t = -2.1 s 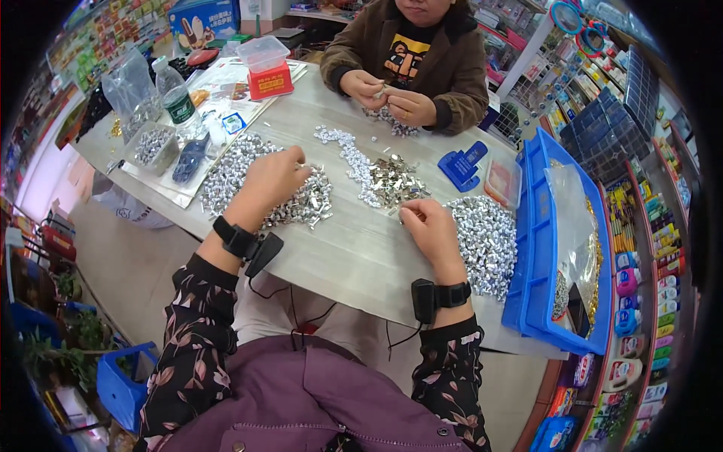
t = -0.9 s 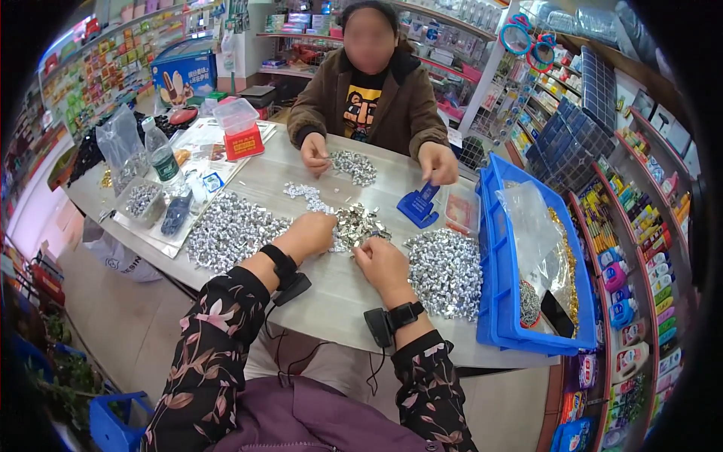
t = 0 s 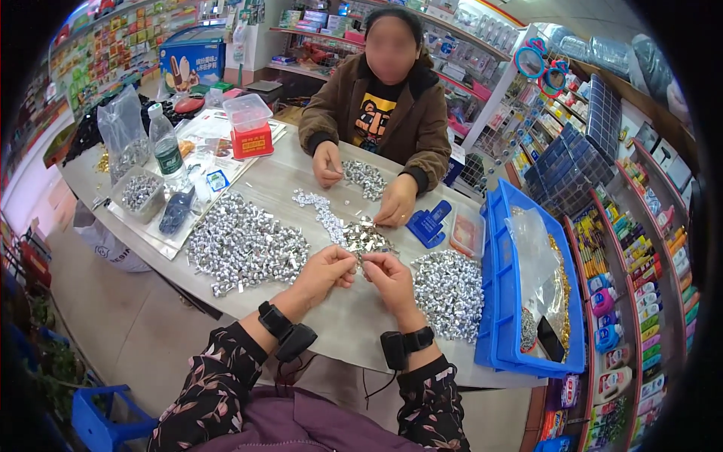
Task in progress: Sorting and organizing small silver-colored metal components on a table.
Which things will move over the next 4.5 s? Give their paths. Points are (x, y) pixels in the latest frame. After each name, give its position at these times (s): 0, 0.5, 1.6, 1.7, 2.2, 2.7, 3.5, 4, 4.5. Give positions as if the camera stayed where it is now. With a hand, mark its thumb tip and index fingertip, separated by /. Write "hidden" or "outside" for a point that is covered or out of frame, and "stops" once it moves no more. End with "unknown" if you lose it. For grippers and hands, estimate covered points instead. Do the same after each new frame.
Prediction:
left hand: (354, 259)/(353, 260) (351, 258)/(352, 259) (340, 256)/(336, 254) (311, 244)/(306, 239) (341, 269)/(335, 261) (349, 269)/(343, 262) (359, 260)/(358, 264) stops
right hand: (367, 264)/(367, 262) (361, 275)/(359, 270) (358, 274)/(358, 268) (368, 275)/(371, 267) (373, 275)/(376, 270) (377, 275)/(379, 271) (371, 269)/(370, 264) (365, 273)/(365, 268) (362, 274)/(361, 271)

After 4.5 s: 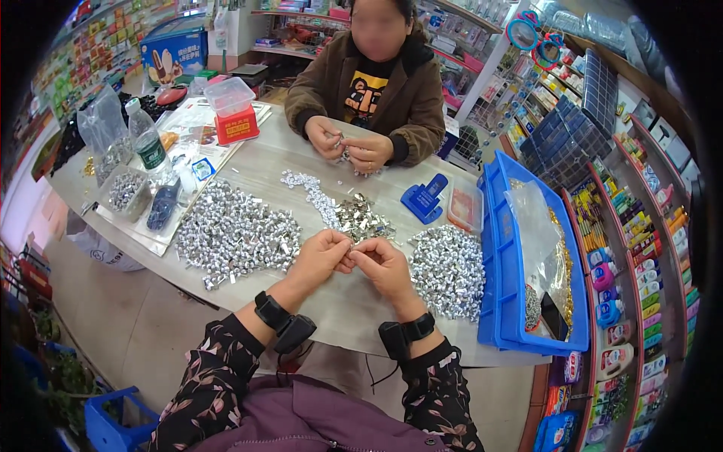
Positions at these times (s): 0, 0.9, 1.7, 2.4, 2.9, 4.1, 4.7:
left hand: (348, 240)/(350, 243) (345, 239)/(348, 242) (343, 240)/(345, 243) (349, 241)/(350, 243) (346, 242)/(349, 244) (346, 258)/(344, 255) (368, 249)/(367, 243)
right hand: (356, 254)/(356, 251) (356, 252)/(356, 251) (350, 252)/(349, 249) (356, 253)/(356, 251) (355, 254)/(354, 251) (377, 246)/(381, 238) (380, 252)/(384, 251)

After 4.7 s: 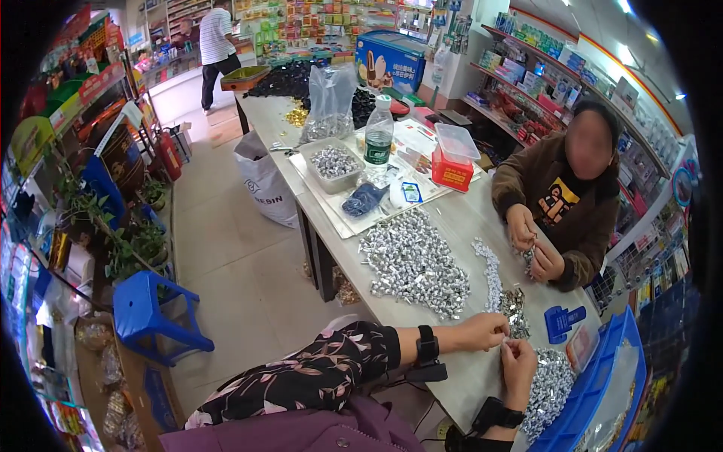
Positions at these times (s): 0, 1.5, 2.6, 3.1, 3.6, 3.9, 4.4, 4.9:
left hand: (502, 338)/(504, 333) (498, 324)/(498, 326) (497, 333)/(495, 329) (459, 288)/(458, 274) (485, 330)/(485, 320) (488, 330)/(486, 324) (487, 327)/(486, 320) (497, 321)/(495, 325)
right hand: (506, 346)/(509, 347) (499, 342)/(500, 338) (491, 337)/(492, 333) (500, 345)/(506, 341) (497, 341)/(499, 340) (497, 341)/(498, 340) (505, 337)/(505, 337) (496, 341)/(499, 335)

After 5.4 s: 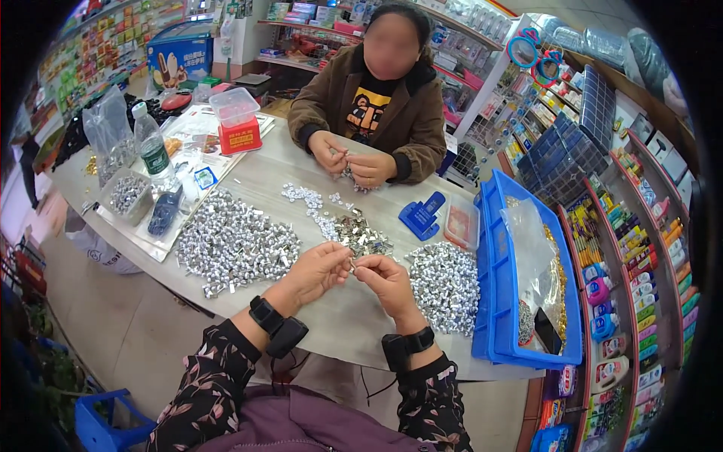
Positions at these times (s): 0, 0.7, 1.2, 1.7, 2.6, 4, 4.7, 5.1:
left hand: (347, 252)/(348, 254) (358, 269)/(354, 266) (307, 241)/(298, 236) (324, 254)/(318, 249) (354, 265)/(350, 262) (348, 256)/(352, 257) (351, 259)/(352, 258) (353, 264)/(351, 262)
right hand: (360, 272)/(358, 265) (357, 272)/(356, 267) (378, 258)/(377, 252) (363, 268)/(365, 261) (363, 267)/(370, 266) (361, 269)/(355, 263) (359, 269)/(358, 264) (355, 272)/(353, 268)

